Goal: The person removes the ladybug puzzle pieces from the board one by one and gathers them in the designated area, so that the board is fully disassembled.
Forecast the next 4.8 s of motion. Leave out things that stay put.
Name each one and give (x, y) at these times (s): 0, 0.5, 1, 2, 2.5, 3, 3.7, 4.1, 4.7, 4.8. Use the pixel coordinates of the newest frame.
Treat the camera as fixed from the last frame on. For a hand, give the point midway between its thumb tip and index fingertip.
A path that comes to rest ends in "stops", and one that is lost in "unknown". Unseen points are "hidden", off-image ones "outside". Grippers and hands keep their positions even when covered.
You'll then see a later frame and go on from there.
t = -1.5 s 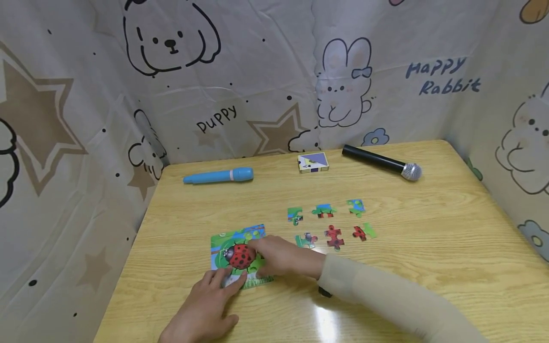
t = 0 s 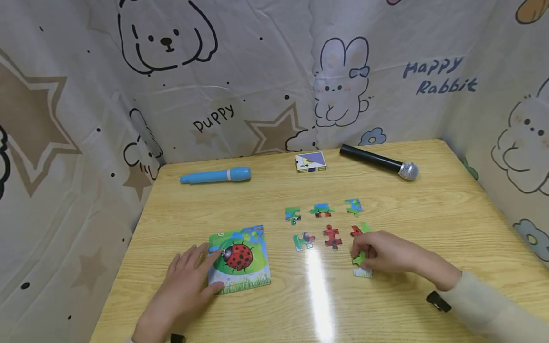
light green and white corner puzzle piece: (361, 266) (376, 261) stops
grass edge puzzle piece with ladybug legs: (241, 280) (241, 280) (241, 280) (241, 280) (241, 280) (240, 280) (238, 279) (240, 276) (281, 257) (290, 259)
right hand: (354, 260) (366, 255) (365, 254) (295, 257) (249, 270) (235, 277) (238, 275) (237, 274) (279, 252) (286, 253)

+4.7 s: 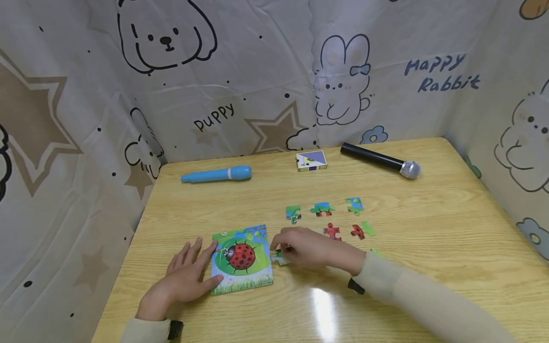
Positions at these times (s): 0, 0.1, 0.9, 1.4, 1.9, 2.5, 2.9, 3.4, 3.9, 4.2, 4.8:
grass edge puzzle piece with ladybug legs: (280, 256) (289, 258) (329, 269) stops
right hand: (279, 251) (286, 252) (324, 262) (323, 261) (325, 259) (298, 246) (271, 252) (247, 264) (225, 273) stops

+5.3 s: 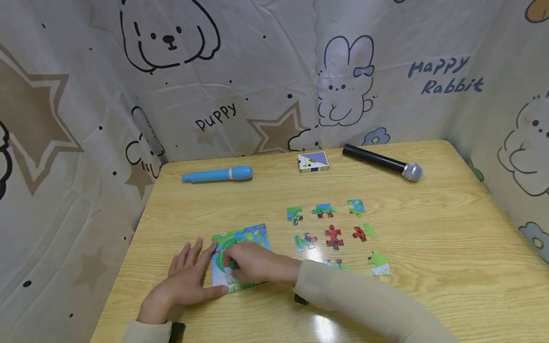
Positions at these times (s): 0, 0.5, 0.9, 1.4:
dark green and white corner puzzle piece: (232, 274) (265, 272) (290, 275) (294, 273)
right hand: (232, 270) (261, 267) (287, 269) (287, 268)

